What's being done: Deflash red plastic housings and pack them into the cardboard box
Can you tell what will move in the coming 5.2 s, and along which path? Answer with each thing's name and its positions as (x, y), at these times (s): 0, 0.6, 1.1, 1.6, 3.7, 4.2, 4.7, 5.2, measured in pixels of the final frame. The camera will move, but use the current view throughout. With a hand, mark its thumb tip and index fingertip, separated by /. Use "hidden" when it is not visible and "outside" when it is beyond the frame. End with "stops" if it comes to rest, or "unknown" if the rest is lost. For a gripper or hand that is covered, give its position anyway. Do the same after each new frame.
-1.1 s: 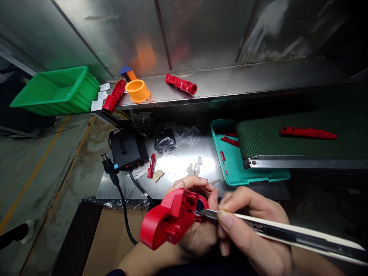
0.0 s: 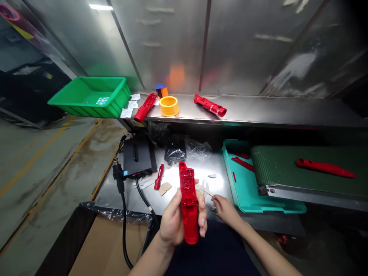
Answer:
red plastic housing: (189, 202) (206, 207) (265, 265) outside (262, 259) outside (141, 217) (127, 210)
red-orange air blow gun: hidden hidden (289, 235) outside (316, 274) hidden hidden hidden
left hand: (180, 187)/(199, 182) (210, 225)/(217, 202) (283, 262)/(259, 252) outside (275, 274)/(263, 253) (241, 264)/(224, 251) (143, 222)/(146, 197) (126, 212)/(133, 190)
right hand: (210, 201)/(210, 202) (249, 240)/(250, 237) (282, 225)/(281, 223) outside (306, 270)/(303, 267) (261, 229)/(258, 226) unknown

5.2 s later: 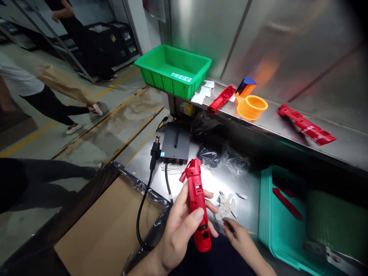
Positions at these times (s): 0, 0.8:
red plastic housing: (197, 204) (175, 193)
left hand: (200, 207)/(203, 183) (169, 183)/(182, 184)
right hand: (222, 225)/(220, 222) (217, 196)/(214, 200)

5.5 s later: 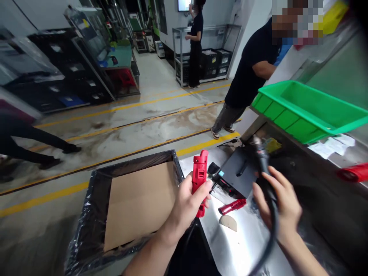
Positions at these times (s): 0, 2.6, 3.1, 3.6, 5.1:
red plastic housing: (200, 182) hidden hidden (181, 178) (181, 178)
white wiping cloth: hidden (266, 275) (266, 275) (266, 275) outside

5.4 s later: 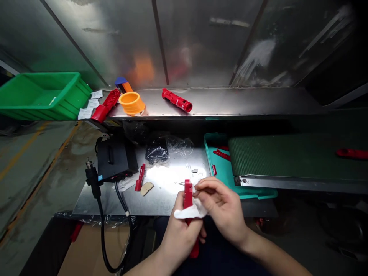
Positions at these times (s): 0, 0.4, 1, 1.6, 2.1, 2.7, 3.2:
red plastic housing: (190, 216) (184, 216) (186, 213) (189, 219) (187, 221) (185, 221) hidden
white wiping cloth: (193, 209) (201, 200) (186, 206) (184, 213) (198, 201) (193, 195) (194, 201)
left hand: (204, 208)/(197, 198) (200, 210)/(192, 202) (193, 220)/(197, 208) (197, 228)/(202, 214) (195, 225)/(194, 213) (194, 213)/(191, 212) unknown
right hand: (198, 196)/(198, 189) (204, 207)/(209, 193) (180, 213)/(176, 196) (186, 217)/(179, 205) (201, 184)/(187, 190) (190, 211)/(183, 201) (184, 208)/(181, 200)

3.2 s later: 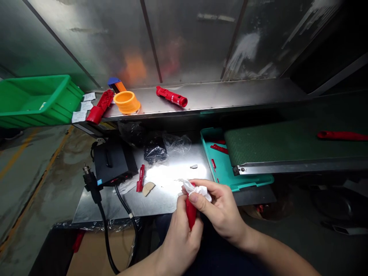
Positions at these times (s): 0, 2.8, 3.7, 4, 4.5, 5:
red plastic housing: hidden (198, 258) (180, 213) (180, 216) (192, 207) (190, 206)
white wiping cloth: (197, 192) (214, 209) (203, 206) (201, 217) (213, 199) (205, 192)
right hand: (189, 194)/(185, 188) (212, 204)/(205, 205) (218, 200)/(204, 196) (204, 215)/(199, 199) (208, 209)/(212, 204) (201, 205)/(203, 204)

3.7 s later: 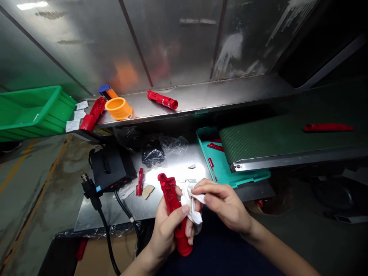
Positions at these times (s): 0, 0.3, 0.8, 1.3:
red plastic housing: (174, 213) (174, 216) (186, 207) (184, 207)
white wiping cloth: (193, 205) (193, 216) (201, 198) (195, 192)
left hand: (187, 205)/(181, 198) (184, 209)/(187, 202) (196, 207)/(192, 202) (194, 206)/(193, 200)
right hand: (207, 198)/(194, 196) (197, 214)/(190, 198) (197, 208)/(201, 203) (192, 205)/(193, 203)

